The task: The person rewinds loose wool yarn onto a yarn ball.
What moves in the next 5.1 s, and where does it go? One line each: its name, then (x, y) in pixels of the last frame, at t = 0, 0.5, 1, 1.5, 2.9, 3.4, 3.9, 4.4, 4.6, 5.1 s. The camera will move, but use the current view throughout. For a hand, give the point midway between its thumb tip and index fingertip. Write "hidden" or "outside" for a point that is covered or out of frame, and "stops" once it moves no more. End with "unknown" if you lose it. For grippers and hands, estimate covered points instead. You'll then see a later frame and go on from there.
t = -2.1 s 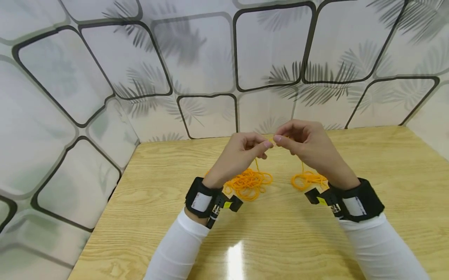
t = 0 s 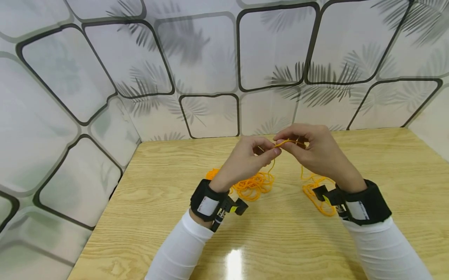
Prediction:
left hand: (278, 152) (255, 133) (236, 123) (262, 140) (248, 129) (225, 126) (277, 148) (241, 128) (261, 131) (267, 144)
right hand: (278, 144) (292, 128) (309, 121) (281, 143) (315, 128) (336, 115) (285, 147) (345, 111) (312, 126) (296, 141)

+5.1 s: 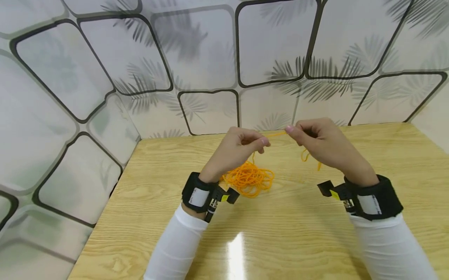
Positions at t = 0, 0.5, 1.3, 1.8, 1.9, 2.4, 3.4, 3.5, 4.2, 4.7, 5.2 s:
orange yarn ball: (213, 172) (213, 172) (213, 172) (213, 172) (213, 172) (213, 172) (213, 172) (213, 172) (216, 171) (213, 164) (209, 149)
loose orange yarn: (248, 178) (248, 177) (251, 181) (249, 178) (250, 178) (258, 183) (247, 175) stops
left hand: (266, 141) (249, 137) (277, 159) (252, 148) (255, 143) (282, 154) (232, 153) (227, 154) (220, 172) (215, 165) (212, 150)
right hand: (296, 137) (311, 131) (289, 145) (298, 139) (291, 141) (280, 150) (277, 157) (277, 159) (266, 167) (281, 182) (285, 160)

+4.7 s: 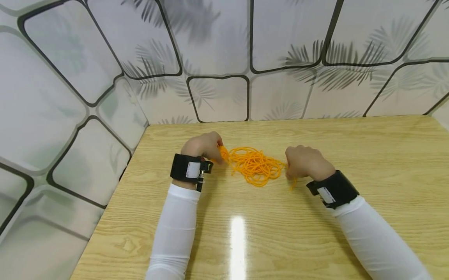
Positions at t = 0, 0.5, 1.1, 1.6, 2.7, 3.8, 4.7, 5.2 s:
orange yarn ball: (222, 153) (219, 138) (224, 124) (247, 131) (285, 119) (293, 126) (305, 110) (285, 102)
loose orange yarn: (255, 166) (255, 166) (256, 165) hidden (268, 170) stops
left hand: (224, 154) (221, 139) (231, 125) (253, 134) (261, 128) (290, 129) (292, 113) (282, 101)
right hand: (290, 174) (296, 151) (336, 122) unknown

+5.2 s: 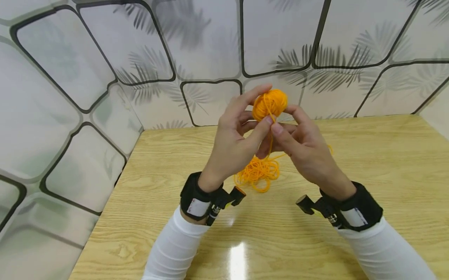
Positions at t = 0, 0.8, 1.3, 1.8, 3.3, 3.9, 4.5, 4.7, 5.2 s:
orange yarn ball: (270, 105) (273, 115) (261, 111) (264, 122) (273, 138) (261, 120) (271, 131) (263, 115) (261, 122)
loose orange yarn: (259, 173) (261, 173) (259, 174) (271, 178) (286, 188) (280, 186) (290, 189) (289, 190) (286, 189)
left hand: (270, 104) (268, 108) (258, 110) (268, 118) (278, 132) (270, 116) (274, 127) (263, 111) (270, 120)
right hand: (272, 118) (283, 120) (265, 136) (278, 134) (289, 125) (274, 144) (286, 131) (275, 136) (274, 138)

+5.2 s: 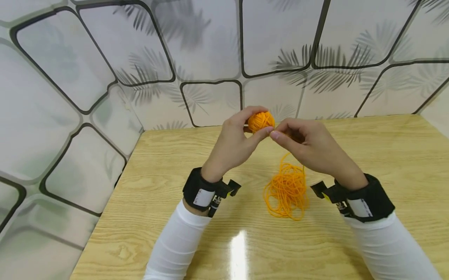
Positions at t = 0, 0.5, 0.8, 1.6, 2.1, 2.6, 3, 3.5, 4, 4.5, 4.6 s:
orange yarn ball: (261, 122) (275, 151) (268, 118) (272, 146) (268, 149) (254, 112) (269, 148) (273, 125) (261, 122) (278, 147) (279, 146)
left hand: (270, 121) (277, 148) (264, 113) (278, 140) (267, 144) (258, 110) (275, 142) (267, 123) (267, 118) (282, 140) (282, 140)
right hand: (275, 139) (283, 131) (278, 132) (282, 135) (281, 142) (273, 142) (283, 138) (279, 134) (275, 139) (286, 132) (286, 131)

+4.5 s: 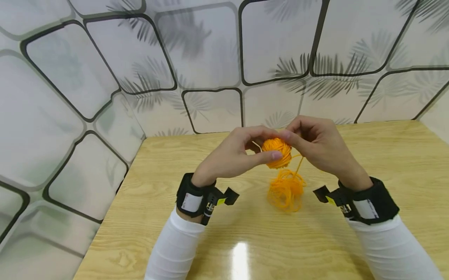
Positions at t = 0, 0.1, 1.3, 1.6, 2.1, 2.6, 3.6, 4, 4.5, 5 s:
orange yarn ball: (276, 152) (278, 152) (272, 138) (276, 127) (259, 102) (271, 131) (255, 117) (273, 139) (261, 102) (274, 123)
loose orange yarn: (287, 189) (287, 188) (287, 189) (285, 186) (283, 184) (284, 185) (283, 190) (286, 190) (285, 186) (291, 176)
left hand: (281, 146) (280, 146) (275, 130) (277, 122) (258, 99) (276, 126) (264, 113) (274, 129) (260, 95) (276, 114)
right hand: (284, 138) (284, 137) (285, 128) (286, 116) (269, 129) (281, 124) (272, 129) (282, 122) (268, 131) (289, 117)

